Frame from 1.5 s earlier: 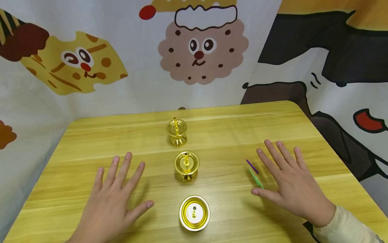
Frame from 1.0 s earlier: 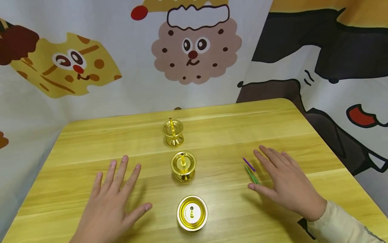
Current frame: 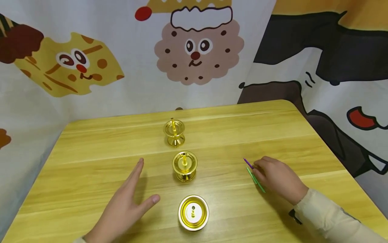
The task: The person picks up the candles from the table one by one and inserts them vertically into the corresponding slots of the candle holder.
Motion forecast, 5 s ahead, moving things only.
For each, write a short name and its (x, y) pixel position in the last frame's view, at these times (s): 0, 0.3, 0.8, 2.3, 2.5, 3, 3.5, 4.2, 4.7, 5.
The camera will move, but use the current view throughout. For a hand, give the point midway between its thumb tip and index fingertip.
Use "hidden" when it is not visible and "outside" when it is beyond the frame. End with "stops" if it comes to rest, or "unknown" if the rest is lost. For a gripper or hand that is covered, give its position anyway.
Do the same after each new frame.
purple candle: (249, 164) (248, 164) (247, 164) (214, 145) (203, 140) (184, 128) (172, 110) (171, 113) stops
left hand: (151, 177) (155, 168) (158, 155) (172, 132) (174, 129) (174, 127) (173, 126) (173, 126) (168, 134) (168, 143)
right hand: (255, 170) (253, 170) (252, 168) (216, 150) (206, 145) (186, 132) (174, 114) (173, 117) (173, 119) (184, 122)

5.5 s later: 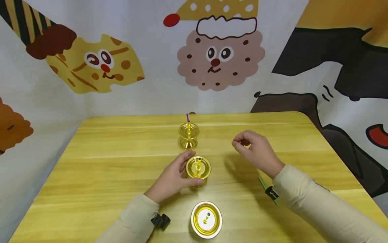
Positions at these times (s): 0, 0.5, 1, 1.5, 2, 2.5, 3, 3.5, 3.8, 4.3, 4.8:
green candle: (262, 183) (265, 187) (258, 181) (236, 165) (210, 154) (201, 155) stops
lime green candle: (273, 198) (273, 198) (273, 198) (273, 198) (273, 198) (273, 198) (273, 198) (245, 165) (234, 152) (221, 137) (224, 144)
left hand: (199, 165) (202, 166) (201, 166) (202, 167) (202, 167) (202, 167) (202, 167) (203, 168) (202, 167) (189, 170) (193, 194)
right hand: (235, 144) (261, 178) (263, 183) (239, 166) (212, 157) (203, 158) (208, 147) (217, 133) (221, 135) (225, 139) (228, 145)

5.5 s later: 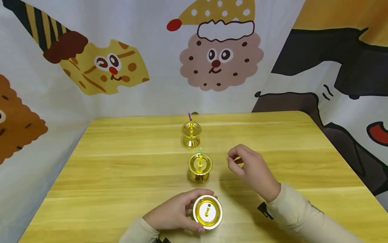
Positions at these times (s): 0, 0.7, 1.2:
lime green candle: (228, 157) (216, 193) (210, 199)
right hand: (230, 160) (215, 195) (210, 203)

